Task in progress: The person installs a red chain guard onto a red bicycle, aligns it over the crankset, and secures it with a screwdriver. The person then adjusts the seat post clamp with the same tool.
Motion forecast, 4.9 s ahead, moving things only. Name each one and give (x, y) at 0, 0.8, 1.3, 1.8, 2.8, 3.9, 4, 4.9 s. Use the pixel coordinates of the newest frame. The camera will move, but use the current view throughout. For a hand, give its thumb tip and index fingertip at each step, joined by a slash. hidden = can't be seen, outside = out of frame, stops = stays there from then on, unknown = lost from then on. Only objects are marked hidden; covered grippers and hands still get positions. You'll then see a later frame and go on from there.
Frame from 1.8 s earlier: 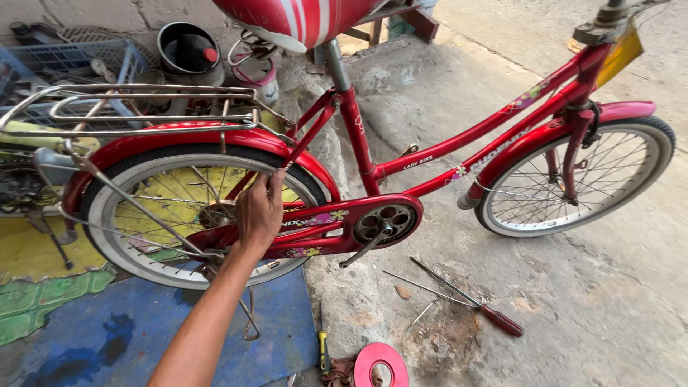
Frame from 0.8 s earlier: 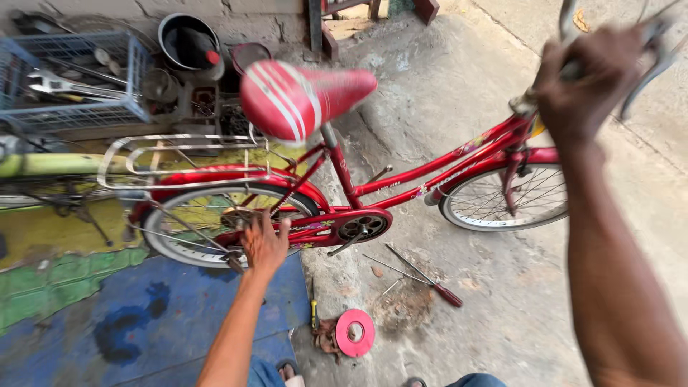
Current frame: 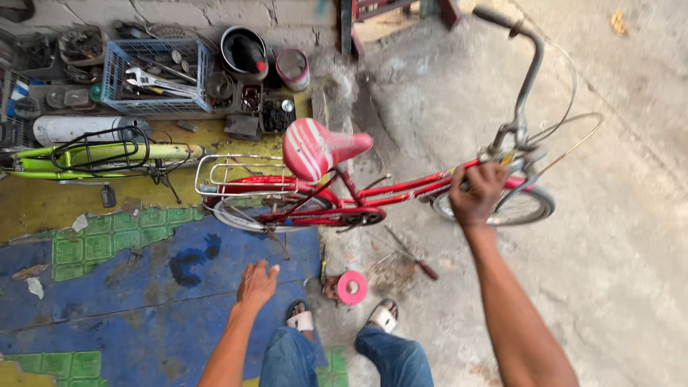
red bicycle: (359, 200) (361, 186) (359, 176) (360, 163) (360, 146) (358, 142) stops
left hand: (279, 263)/(267, 258) (312, 163)/(296, 164) (313, 117)/(307, 129) (315, 99)/(306, 105) (321, 66)/(314, 66) (320, 62)/(317, 63) (320, 61)/(318, 62) (311, 137)/(311, 141)
right hand: (460, 168)/(465, 177) (454, 136)/(460, 146) (459, 107)/(465, 116) (460, 71)/(468, 80) (439, 24)/(446, 32) (420, 19)/(428, 22) (420, 22)/(429, 21) (416, 115)/(423, 104)

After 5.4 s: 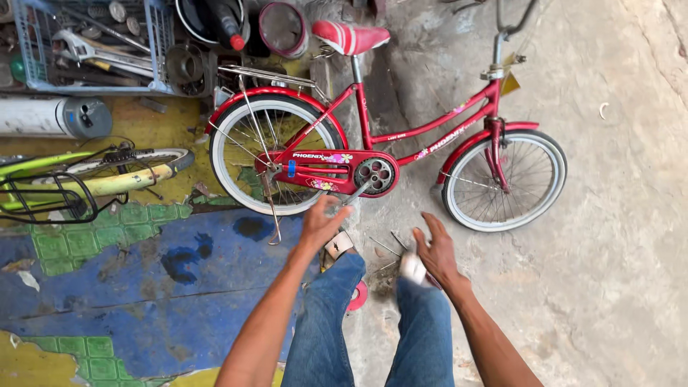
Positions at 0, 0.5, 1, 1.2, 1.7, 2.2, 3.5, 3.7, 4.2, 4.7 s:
red ring-shaped chain guard cover: (357, 295) (357, 295) (357, 295) (357, 295) (357, 295) (344, 293) (363, 225) (358, 222) (357, 227) (350, 215)
left hand: (353, 209)/(337, 200) (366, 262)/(349, 252) (359, 290)/(342, 273) (347, 284)/(332, 264) (329, 281)/(319, 264) (298, 265)/(295, 261) (343, 206)/(346, 211) (344, 202)/(348, 206) (349, 213)/(351, 219) (339, 201)/(343, 206)
right hand: (415, 228)/(422, 210) (426, 281)/(430, 265) (403, 326)/(406, 313) (380, 320)/(385, 308) (349, 317)/(355, 304) (345, 287)/(339, 272) (368, 222)/(371, 222) (368, 223)/(370, 224) (372, 226)/(374, 225) (335, 294)/(326, 278)

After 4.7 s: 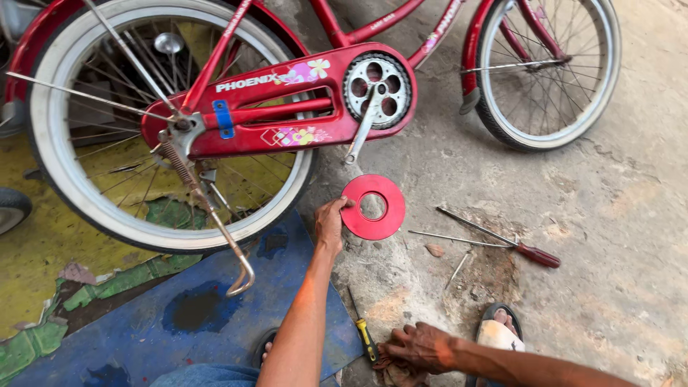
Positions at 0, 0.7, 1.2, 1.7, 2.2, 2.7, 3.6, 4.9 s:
red ring-shaped chain guard cover: (373, 206) (374, 206) (375, 224) (378, 231) (371, 210) (385, 210) (371, 216) (414, 216)
brown rag: (400, 369) (409, 246) (371, 197) (378, 200) (471, 240) (430, 241) (415, 232) (447, 239)
left hand: (346, 190)/(357, 196) (345, 191)/(359, 199) (346, 191)/(357, 201) (353, 199)/(360, 212) (338, 192)/(349, 202) (355, 196)/(364, 204) (338, 209)/(346, 216) (351, 204)/(343, 207)
right hand: (411, 369)/(382, 348) (416, 234)/(415, 229) (366, 196)/(370, 165) (375, 185)/(381, 191) (453, 227)/(456, 226) (415, 225)/(416, 225) (399, 213)/(400, 217) (443, 221)/(440, 217)

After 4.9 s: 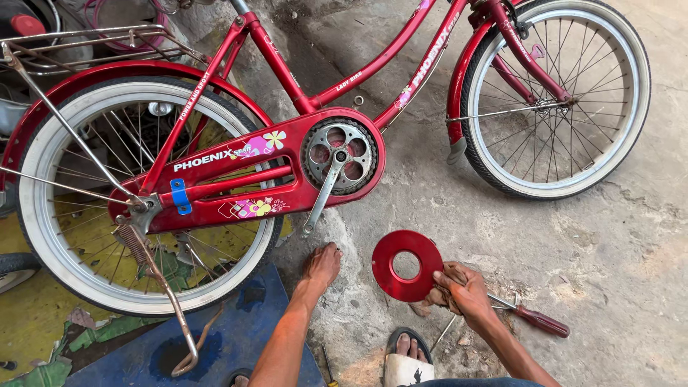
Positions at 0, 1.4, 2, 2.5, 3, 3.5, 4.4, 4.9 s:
red ring-shaped chain guard cover: (406, 266) (314, 170) (265, 177) (327, 185) (323, 226) (326, 210) (347, 165) (350, 161)
brown rag: (439, 295) (349, 226) (347, 268) (387, 276) stops
left hand: (342, 250)/(336, 252) (262, 165)/(312, 154) (207, 172)/(251, 152) (273, 183)/(306, 167) (292, 220)/(293, 212) (293, 205)/(290, 190) (308, 191)/(306, 175) (305, 184)/(307, 164)
right hand: (435, 275)/(433, 268) (319, 233)/(312, 204) (339, 253)/(329, 239) (359, 200)/(353, 192) (350, 222)/(344, 216) (355, 213)/(352, 208) (368, 183)/(380, 179) (373, 176)/(383, 176)

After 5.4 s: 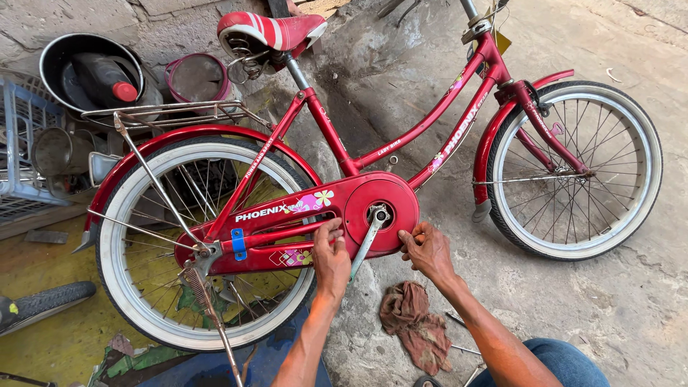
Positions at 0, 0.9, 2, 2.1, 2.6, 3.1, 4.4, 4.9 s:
left hand: (341, 238)/(342, 222) (348, 241)/(344, 218) (339, 244)/(346, 218) (339, 245)/(346, 218) (338, 246)/(346, 219) (341, 244)/(347, 219) (346, 226)/(344, 220) (348, 225)/(346, 219)

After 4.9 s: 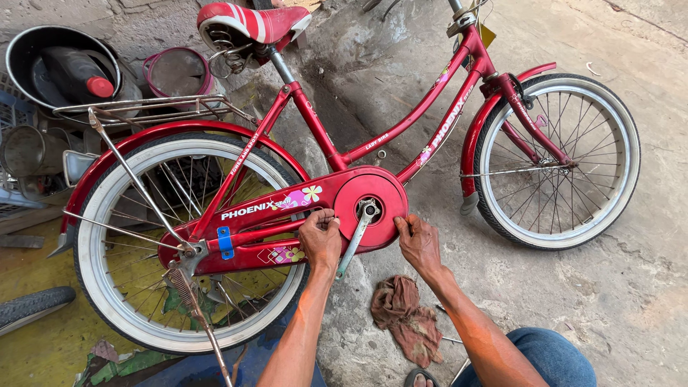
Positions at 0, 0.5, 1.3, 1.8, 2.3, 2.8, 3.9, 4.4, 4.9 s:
red ring-shaped chain guard cover: (370, 210) (369, 210) (368, 210) (369, 210) (378, 210) (384, 208) (370, 213) (362, 214) (360, 214)
left hand: (337, 220)/(334, 214) (336, 220)/(333, 214) (332, 222)/(331, 212) (332, 229)/(335, 212) (335, 233)/(342, 211) (345, 231)/(351, 209) (337, 228)/(334, 216) (329, 228)/(324, 218) (325, 229)/(319, 218)
right hand: (397, 218)/(408, 233) (397, 218)/(409, 234) (397, 218)/(406, 235) (401, 218)/(403, 235) (409, 217)/(409, 233) (414, 215)/(414, 231) (399, 221)/(402, 237) (392, 245)/(399, 235) (386, 239)/(395, 236)

